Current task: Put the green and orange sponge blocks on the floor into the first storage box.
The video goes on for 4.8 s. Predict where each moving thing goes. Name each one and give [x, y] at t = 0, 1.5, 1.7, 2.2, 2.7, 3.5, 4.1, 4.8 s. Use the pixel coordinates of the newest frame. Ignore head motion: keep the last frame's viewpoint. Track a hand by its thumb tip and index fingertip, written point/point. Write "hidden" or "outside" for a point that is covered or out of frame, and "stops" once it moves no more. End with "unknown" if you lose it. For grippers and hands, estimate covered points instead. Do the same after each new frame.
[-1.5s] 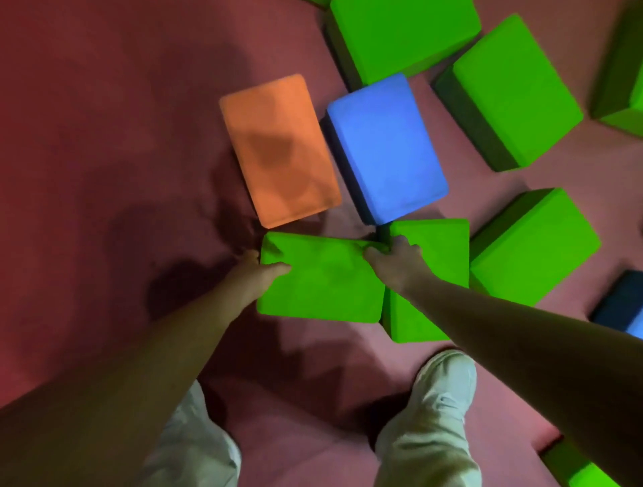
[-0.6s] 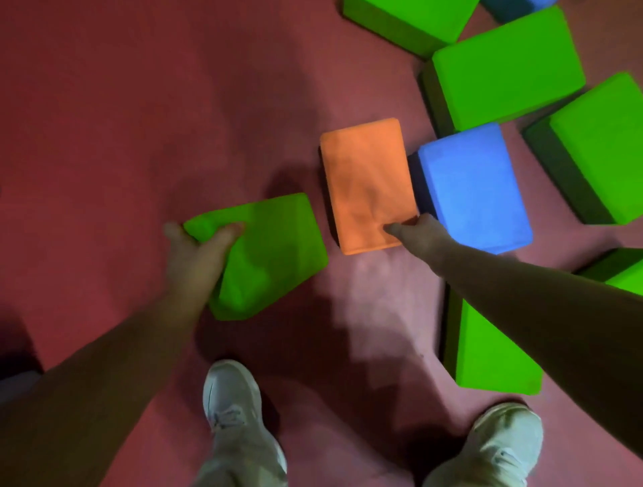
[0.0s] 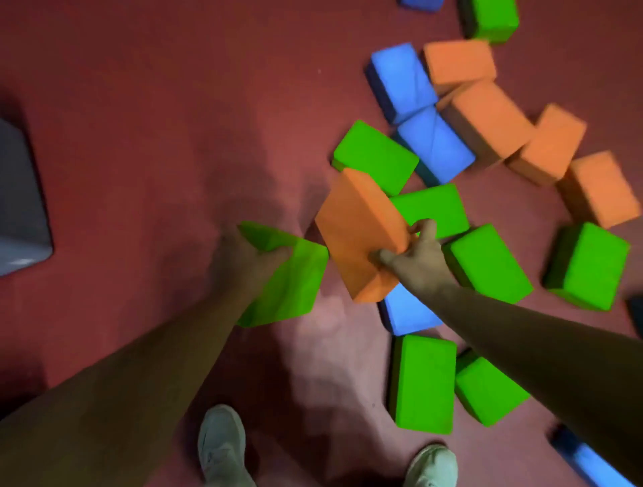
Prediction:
green sponge block: [284, 276] hidden hidden hidden hidden outside hidden hidden
orange sponge block: [362, 236] hidden hidden hidden hidden outside hidden hidden

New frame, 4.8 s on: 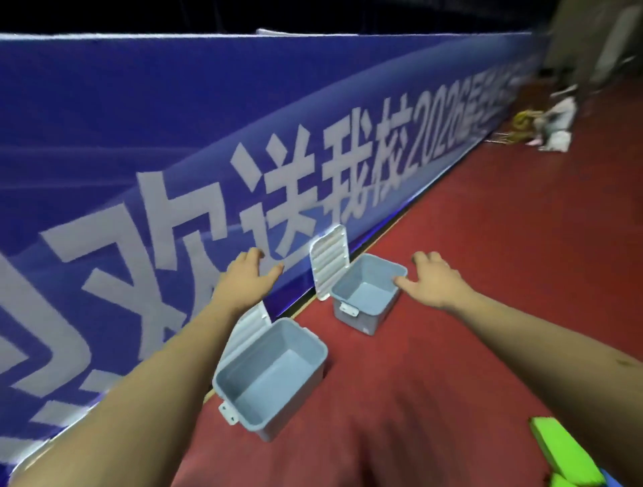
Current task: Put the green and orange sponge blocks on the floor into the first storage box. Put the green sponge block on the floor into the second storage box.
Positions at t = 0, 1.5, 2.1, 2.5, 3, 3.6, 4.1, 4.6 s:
left hand: [282, 263]/[265, 256] outside outside outside outside outside outside outside
right hand: [393, 278]/[414, 264] outside outside outside outside outside outside outside

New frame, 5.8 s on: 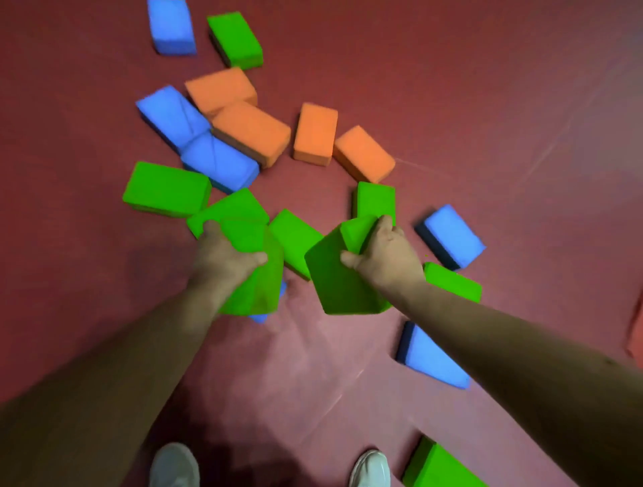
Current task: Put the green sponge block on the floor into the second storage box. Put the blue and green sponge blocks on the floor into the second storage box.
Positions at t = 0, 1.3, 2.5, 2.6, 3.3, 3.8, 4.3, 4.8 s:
green sponge block: [251, 266] hidden hidden hidden outside outside stops
green sponge block: [347, 266] hidden hidden hidden outside outside stops

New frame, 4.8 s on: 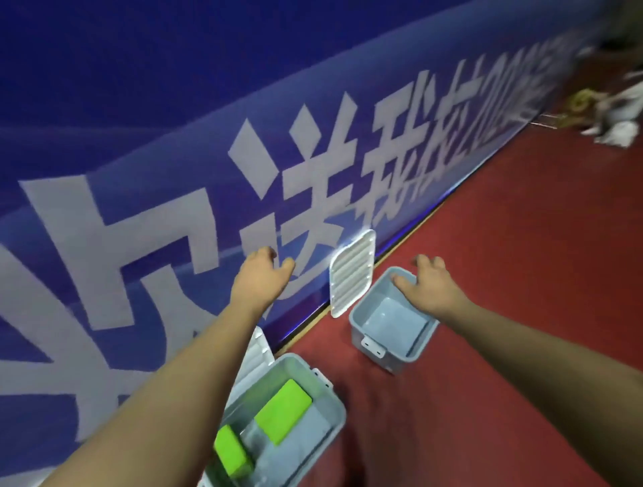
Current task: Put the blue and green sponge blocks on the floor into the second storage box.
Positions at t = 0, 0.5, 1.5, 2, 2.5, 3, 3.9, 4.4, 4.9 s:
left hand: [290, 258]/[277, 259] outside/[612, 392] outside outside outside outside outside unknown
right hand: [392, 276]/[413, 269] outside outside outside outside outside unknown

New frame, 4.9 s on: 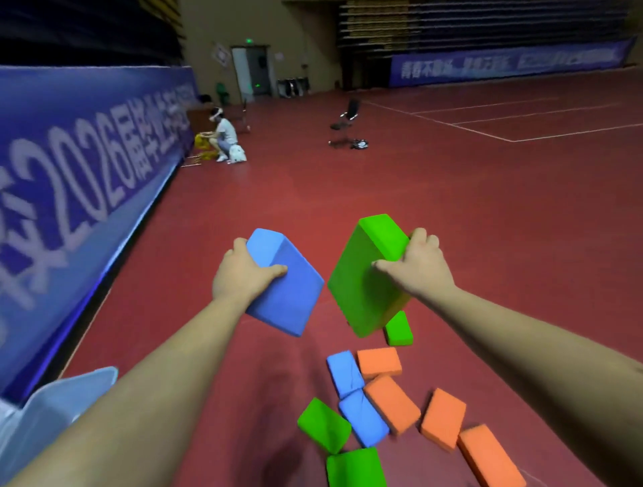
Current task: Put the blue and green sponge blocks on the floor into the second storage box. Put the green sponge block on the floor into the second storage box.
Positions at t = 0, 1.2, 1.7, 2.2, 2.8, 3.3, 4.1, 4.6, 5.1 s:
blue sponge block: [284, 281] hidden hidden outside outside outside outside hidden hidden
green sponge block: [369, 274] outside outside outside outside outside outside hidden hidden
right hand: [373, 265]/[410, 246] outside outside outside outside outside outside outside outside

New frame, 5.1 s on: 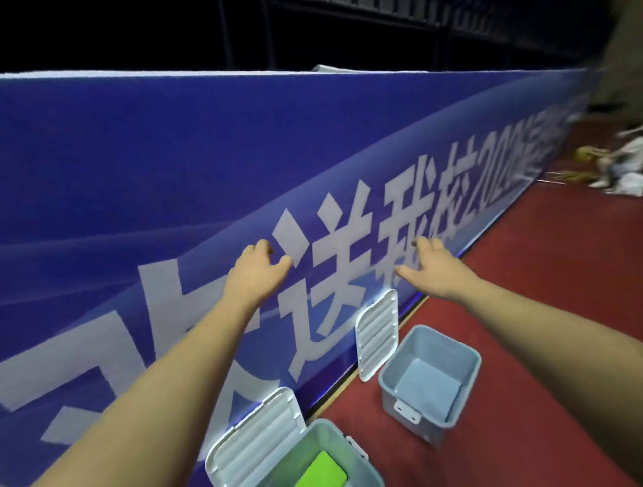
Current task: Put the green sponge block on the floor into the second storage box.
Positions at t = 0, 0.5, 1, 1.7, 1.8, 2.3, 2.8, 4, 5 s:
left hand: [287, 254]/[272, 253] [598, 312]/[561, 309] unknown
right hand: [394, 267]/[415, 243] outside unknown

